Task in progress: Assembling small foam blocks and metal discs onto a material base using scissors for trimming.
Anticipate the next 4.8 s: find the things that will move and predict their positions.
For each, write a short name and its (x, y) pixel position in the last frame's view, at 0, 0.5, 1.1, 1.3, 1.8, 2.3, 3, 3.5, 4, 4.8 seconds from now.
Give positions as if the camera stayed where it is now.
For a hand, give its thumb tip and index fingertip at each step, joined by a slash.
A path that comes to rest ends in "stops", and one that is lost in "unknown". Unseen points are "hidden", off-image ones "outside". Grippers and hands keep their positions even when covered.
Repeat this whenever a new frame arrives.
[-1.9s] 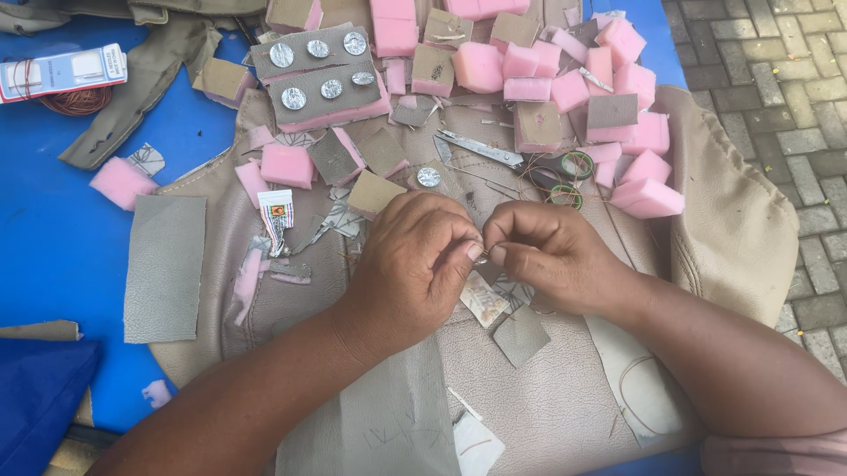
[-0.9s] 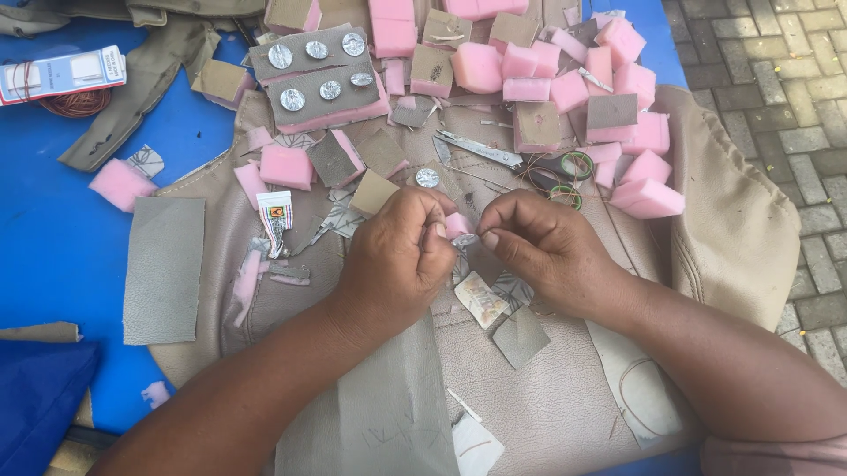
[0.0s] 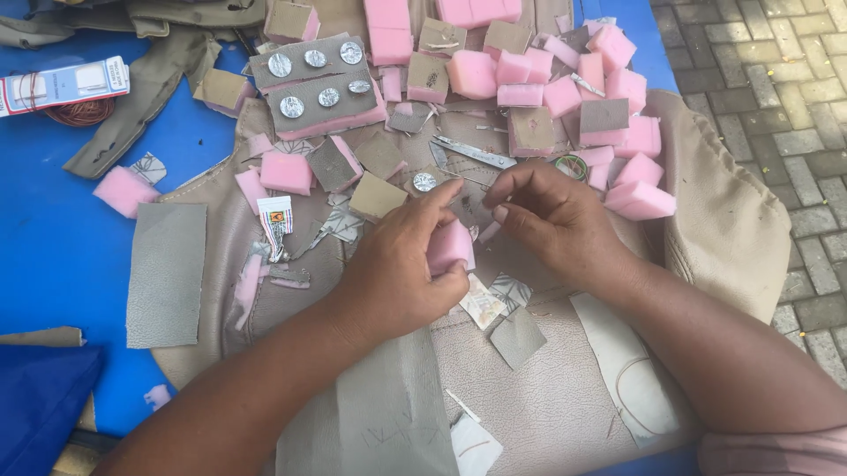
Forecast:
pink foam block with grey backing and metal discs: (450, 247) (457, 243) (461, 254) (463, 251) (465, 252) (460, 275) (472, 266) (472, 270) (471, 258) (465, 275)
left hand: (452, 268)/(459, 182) (474, 272)/(467, 180) (443, 220)/(455, 209) (442, 218)/(450, 217) (450, 230)/(459, 224) (448, 238)/(441, 240) (451, 244)/(451, 245) (447, 238)/(447, 240) (440, 229)/(443, 230) (449, 238)/(445, 240)
right hand: (495, 209)/(495, 200) (474, 235)/(476, 227) (474, 227)/(477, 226) (477, 228)/(478, 229) (467, 225)/(475, 225) (463, 251)/(462, 255) (471, 233)/(470, 228) (472, 228)/(467, 226) (488, 220)/(486, 208) (477, 242)/(477, 249)

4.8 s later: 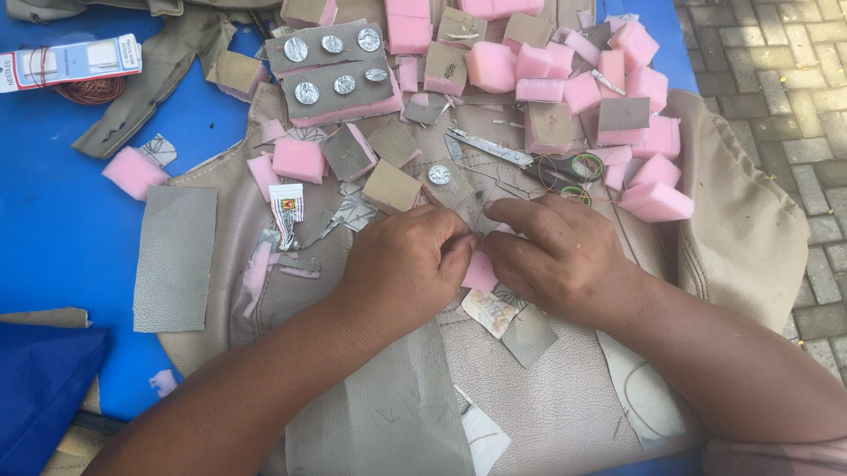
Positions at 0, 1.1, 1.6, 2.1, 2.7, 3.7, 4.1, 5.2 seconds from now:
pink foam block with grey backing and metal discs: (480, 270) (486, 277) (481, 275) (487, 271) (482, 255) (479, 247) (497, 218) (471, 221)
left hand: (465, 232)/(460, 234) (464, 236)/(466, 241) (463, 227)/(469, 228) (466, 239)/(468, 233) (450, 226)/(453, 227) (477, 225)/(470, 197) (481, 225)/(485, 205) (481, 239)/(470, 194)
right hand: (495, 237)/(494, 243) (485, 236)/(480, 235) (488, 244)/(483, 247) (488, 240)/(483, 246) (513, 238)/(503, 230) (484, 267)/(476, 219) (500, 236)/(495, 192) (487, 244)/(480, 212)

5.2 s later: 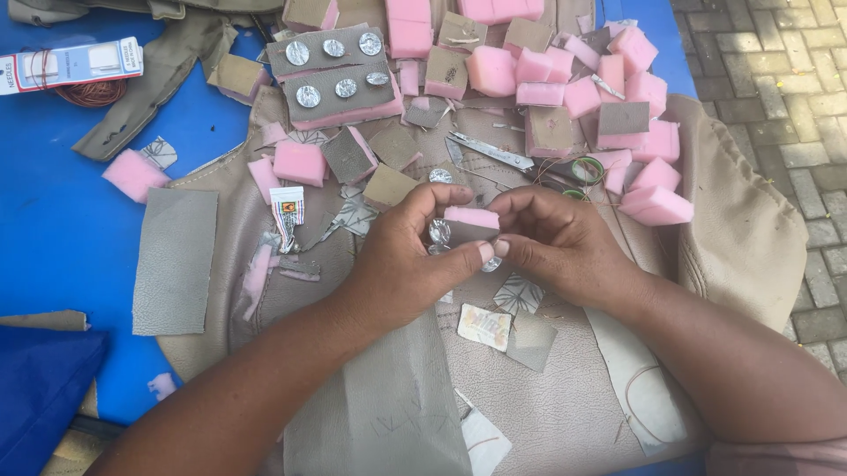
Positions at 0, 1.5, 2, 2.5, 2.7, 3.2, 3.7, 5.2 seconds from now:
pink foam block with grey backing and metal discs: (470, 226) (486, 378) (476, 269) (482, 378) stops
foam block with tan top: (390, 186) (390, 186) (390, 186) hidden hidden hidden hidden (401, 208)
foam block with grey-brown top: (447, 177) (447, 177) (447, 177) (447, 190) (448, 193) (452, 208) (446, 210) (514, 262)
thin brown thread: hidden hidden hidden (549, 179) (544, 177) (557, 214) (581, 268) (568, 294)
left hand: (480, 245)/(469, 199) (481, 407)/(495, 391) (496, 272)/(497, 260) (446, 215)/(445, 179) (449, 229)/(448, 169) (462, 231)/(455, 180) (467, 231)/(450, 183) (396, 248)/(383, 241)
right hand: (486, 250)/(479, 217) (553, 201)/(552, 181) (511, 210)/(515, 199) (565, 152)/(554, 147) (564, 171)/(553, 162) (575, 180)/(578, 189) (623, 176)/(612, 170) (563, 208)/(591, 174)

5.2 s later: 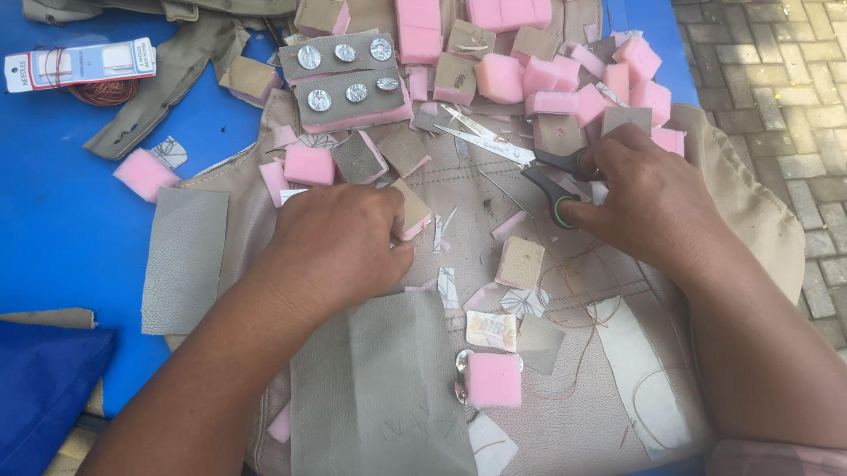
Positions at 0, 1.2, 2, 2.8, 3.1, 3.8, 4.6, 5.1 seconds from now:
pink foam block with grey backing and metal discs: (494, 379) (494, 379) (474, 244) (412, 164) (397, 155) (396, 150) (407, 163) (377, 145)
scissors with black and green handles: (529, 159) (514, 160) (518, 148) (490, 230) (497, 225) (506, 215) (501, 223) (507, 235)
foam block with tan top: (412, 209) (419, 182) stops
left hand: (402, 249)/(390, 242) (499, 339)/(500, 301) (495, 277)/(479, 212) (399, 155)/(375, 114) (393, 154)/(352, 97) (393, 157)/(354, 91) (395, 157)/(365, 102) (353, 139)/(329, 92)
right hand: (568, 212)/(595, 179) (555, 205)/(572, 182) (556, 191)/(556, 164) (511, 319)/(532, 293) (518, 310)/(533, 290) (534, 297)/(553, 286) (535, 309)/(536, 300) (548, 315)/(546, 311)

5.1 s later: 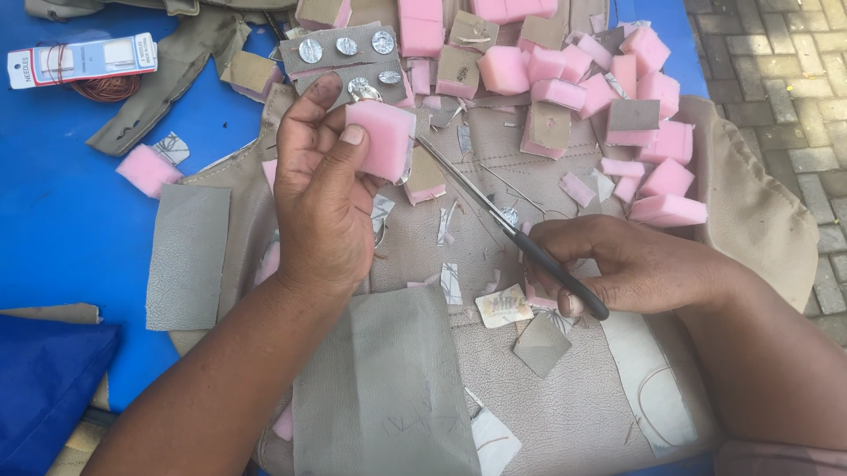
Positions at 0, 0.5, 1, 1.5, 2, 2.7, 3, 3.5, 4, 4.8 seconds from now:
pink foam block with grey backing and metal discs: (380, 140) (398, 148) (448, 195) (434, 232) (430, 290) (432, 279) (424, 284) (499, 260) (480, 265) (481, 236)
scissors with black and green handles: (512, 231) (510, 220) (504, 215) (505, 250) (512, 267) (508, 275) (482, 259) (509, 224) (495, 225) (472, 232)
left hand: (356, 134)/(331, 86) (374, 143)/(353, 92) (455, 197)/(438, 149) (412, 170)/(451, 145) (463, 244)/(504, 197) (462, 218)/(451, 229) (442, 220)/(443, 223) (476, 239)/(463, 265) (472, 284)/(464, 277) (490, 259)/(456, 271)
right hand: (553, 312)/(551, 308) (541, 303)/(536, 303) (518, 295)/(552, 270) (536, 326)/(547, 310) (577, 342)/(567, 324) (587, 354)/(559, 327) (539, 315)/(541, 273) (585, 310)/(527, 304) (583, 325)/(529, 316) (549, 311)/(533, 318)

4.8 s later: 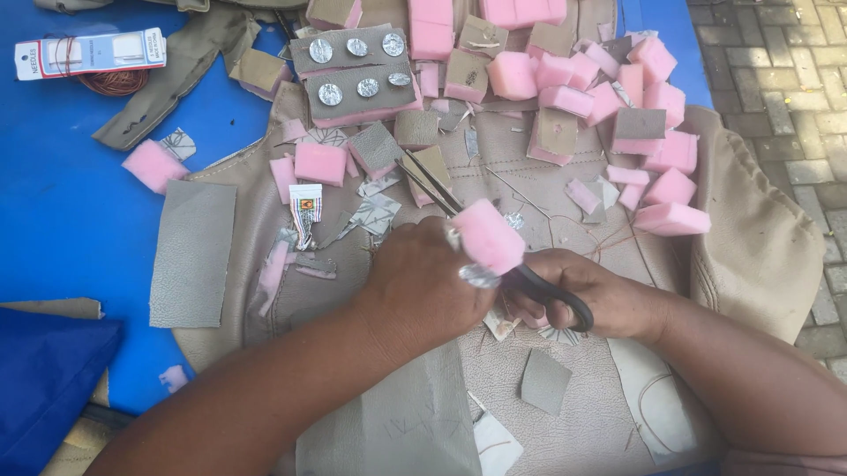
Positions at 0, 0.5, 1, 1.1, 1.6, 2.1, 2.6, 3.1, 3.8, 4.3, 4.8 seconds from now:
pink foam block with grey backing and metal discs: (487, 238) (467, 265) (457, 224) (455, 224) (469, 226) (473, 237) (449, 222) (448, 215) (486, 284) (491, 298) (494, 313)
scissors with black and green handles: (479, 234) (501, 229) (502, 207) (500, 210) (502, 217) (512, 209) (506, 227) (504, 233) (531, 268) (520, 271) (518, 280)
left hand: (495, 261)/(460, 273) (415, 190)/(454, 111) (469, 228)/(448, 221) (467, 220)/(459, 213) (467, 208)/(472, 185) (467, 207)/(481, 214) (476, 236)/(473, 208) (466, 205)/(462, 139) (479, 238)/(505, 230) (497, 250)/(504, 246) (499, 246)/(508, 257)
right hand: (556, 315)/(538, 321) (537, 295)/(560, 251) (526, 272)/(562, 234) (516, 271)/(560, 236) (508, 291)/(525, 273) (536, 263)/(550, 223) (533, 303)/(525, 283) (546, 320)/(521, 296) (624, 341)/(558, 326) (579, 352)/(486, 294) (584, 353)/(519, 327)

